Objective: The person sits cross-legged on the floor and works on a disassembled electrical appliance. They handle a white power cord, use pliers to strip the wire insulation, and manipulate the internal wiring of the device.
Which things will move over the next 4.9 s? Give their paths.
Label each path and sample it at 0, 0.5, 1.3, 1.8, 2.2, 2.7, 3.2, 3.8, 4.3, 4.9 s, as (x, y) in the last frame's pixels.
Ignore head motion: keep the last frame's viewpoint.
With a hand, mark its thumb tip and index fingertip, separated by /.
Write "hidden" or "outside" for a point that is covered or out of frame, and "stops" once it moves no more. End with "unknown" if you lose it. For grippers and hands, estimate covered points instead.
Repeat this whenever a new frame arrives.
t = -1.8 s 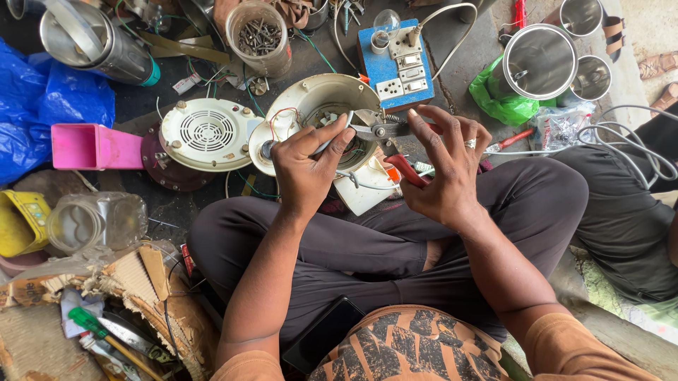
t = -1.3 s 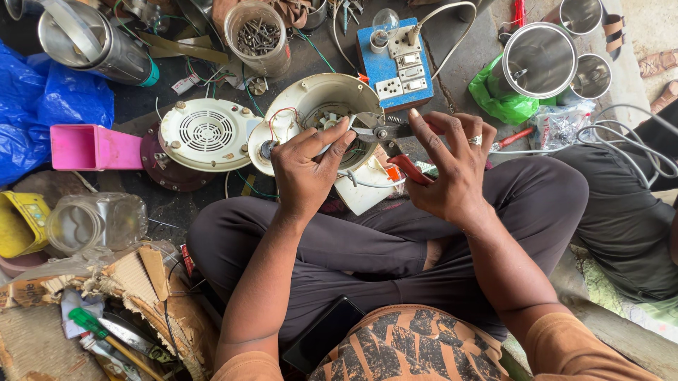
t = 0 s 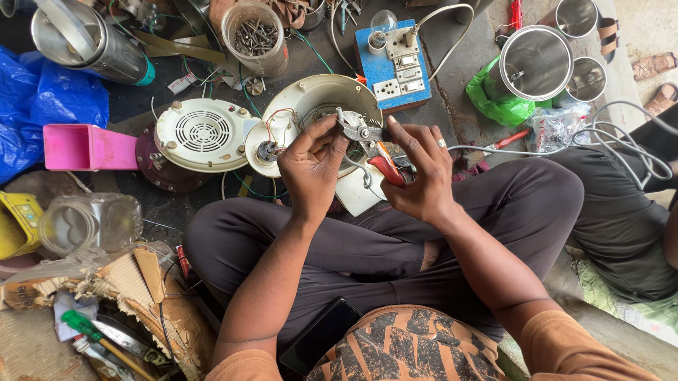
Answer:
white power cord: (367, 178) (326, 134) (327, 128) (327, 127) stops
left hand: (347, 136)/(340, 114) (321, 122)/(326, 114) (317, 124)/(321, 121) (317, 125)/(323, 119) (317, 122)/(322, 117) (320, 121)/(324, 116) (319, 122)/(325, 115) (321, 120)/(326, 114) (318, 120)/(323, 114) (325, 126)/(328, 108)
right hand: (390, 173)/(391, 117) (375, 161)/(383, 126) (375, 160)/(380, 132) (375, 162)/(380, 130) (380, 159)/(379, 129) (387, 167)/(383, 127) (375, 160)/(381, 129) (378, 159)/(380, 129) (379, 163)/(382, 128) (383, 170)/(386, 126)

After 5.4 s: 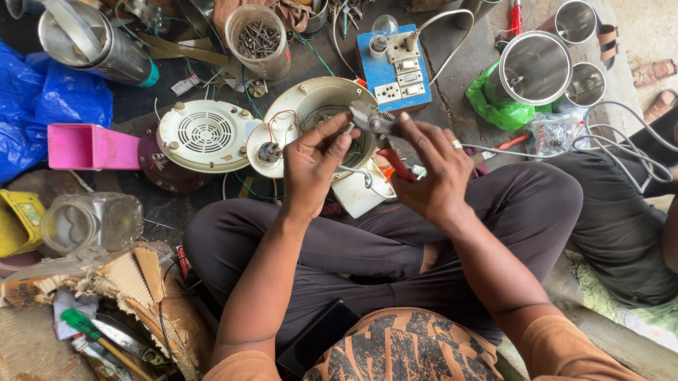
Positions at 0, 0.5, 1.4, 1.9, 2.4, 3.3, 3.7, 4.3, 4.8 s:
red-handled cutting pliers: (387, 143) (384, 146) (381, 151) (377, 157) (387, 152) (384, 161) (389, 167) (389, 153) (390, 159)
white power cord: (367, 178) (367, 177) (368, 177) (368, 181) (354, 201) (360, 196) (362, 192) (367, 186) (366, 185)
left hand: (347, 138)/(346, 112) (339, 136)/(328, 110) (340, 140)/(335, 124) (343, 143)/(336, 127) (340, 128)/(339, 118) (378, 156)/(342, 150) (369, 159)/(332, 173) (346, 140)/(348, 138) (385, 168)/(346, 161)
right hand: (396, 162)/(401, 113) (393, 170)/(397, 118) (395, 181)/(392, 122) (387, 180)/(386, 132) (397, 186)/(387, 129) (397, 192)/(386, 133) (397, 195)/(389, 133) (407, 186)/(396, 121) (404, 193)/(394, 129)

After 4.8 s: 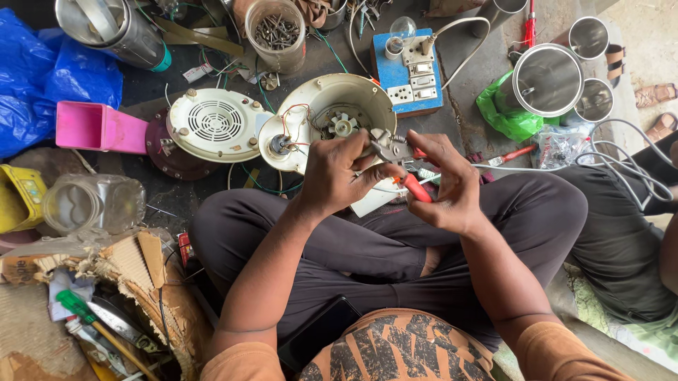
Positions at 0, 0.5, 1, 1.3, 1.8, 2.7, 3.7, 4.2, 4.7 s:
red-handled cutting pliers: (405, 164) (473, 146) (395, 154) (393, 152) (392, 157) (390, 163) (381, 185) (390, 185) (384, 186)
white power cord: (381, 189) (389, 184) (377, 184) (373, 181) (371, 176) (348, 121) (380, 123) stops
left hand: (402, 173)/(362, 164) (389, 150)/(360, 159) (359, 129)/(360, 106) (360, 128)/(360, 105) (364, 133)/(356, 105) (337, 119)/(345, 109) (350, 127)/(348, 113) stops
right hand: (416, 199)/(412, 135) (458, 175)/(478, 106) (409, 182)/(409, 125) (403, 177)/(409, 126) (396, 173)/(409, 133) (397, 177)/(403, 143) (373, 219)/(372, 159) (389, 220)/(378, 163) (374, 215)/(374, 160)

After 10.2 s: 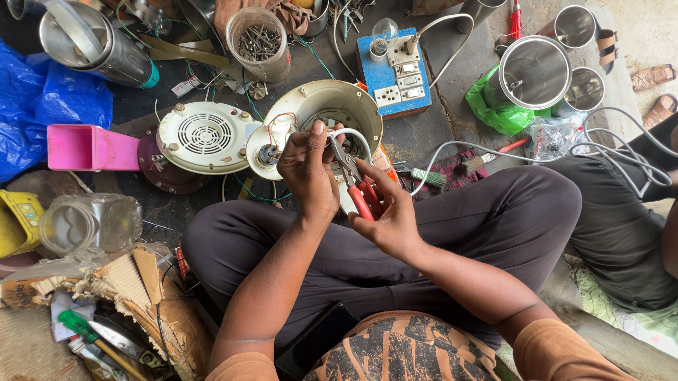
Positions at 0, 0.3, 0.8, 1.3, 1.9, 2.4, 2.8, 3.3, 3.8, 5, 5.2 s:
red-handled cutting pliers: (357, 184) (358, 181) (358, 174) (361, 187) (360, 192) (359, 191) (391, 183) (380, 176) (383, 170) (396, 152) (396, 152)
white power cord: (362, 138) (360, 135) (350, 142) (349, 139) (356, 138) (359, 135) (357, 144) (363, 159) (361, 176) (379, 194) (388, 205)
left hand: (317, 128)/(322, 136) (315, 128)/(319, 137) (313, 124)/(318, 134) (312, 126)/(320, 128) (318, 130)/(325, 129) (319, 130)/(326, 130) (313, 125)/(319, 125) (328, 124)/(337, 122) (365, 143)/(366, 129) (384, 158)/(389, 146) (390, 164)/(391, 152)
right hand: (352, 218)/(359, 162) (355, 200)/(362, 152) (361, 196)/(364, 144) (357, 221)/(351, 159) (354, 226)/(346, 168) (353, 226)/(346, 169) (374, 203)/(390, 140) (365, 206)/(369, 150) (366, 197)/(372, 139) (406, 129)/(401, 121) (396, 156)/(395, 148)

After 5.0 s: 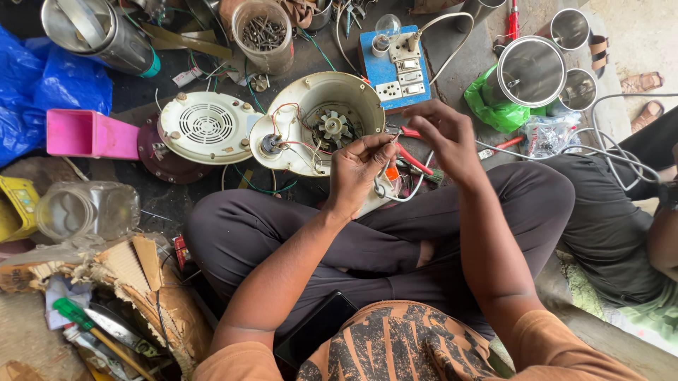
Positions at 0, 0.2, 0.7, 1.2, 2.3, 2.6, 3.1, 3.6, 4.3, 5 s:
white power cord: (383, 185) (393, 196) (406, 193) (400, 193) (381, 190) (382, 179) (377, 169) (376, 170) (383, 170) (384, 156)
left hand: (390, 150)/(395, 139) (395, 157)/(396, 145) (403, 162)/(408, 157) (388, 145)/(399, 142) (360, 126)/(372, 129) (364, 119)/(376, 121) (367, 124)/(377, 121) (353, 128)/(361, 130) (364, 130)/(371, 137) (341, 121)/(340, 129)
right hand: (411, 123)/(406, 115) (402, 148)/(402, 140) (415, 164)/(419, 156) (405, 148)/(408, 144) (373, 149)/(376, 146) (394, 130)/(394, 132) (399, 129)/(395, 130) (394, 133)/(390, 138) (393, 148)/(392, 147) (404, 148)/(405, 150)

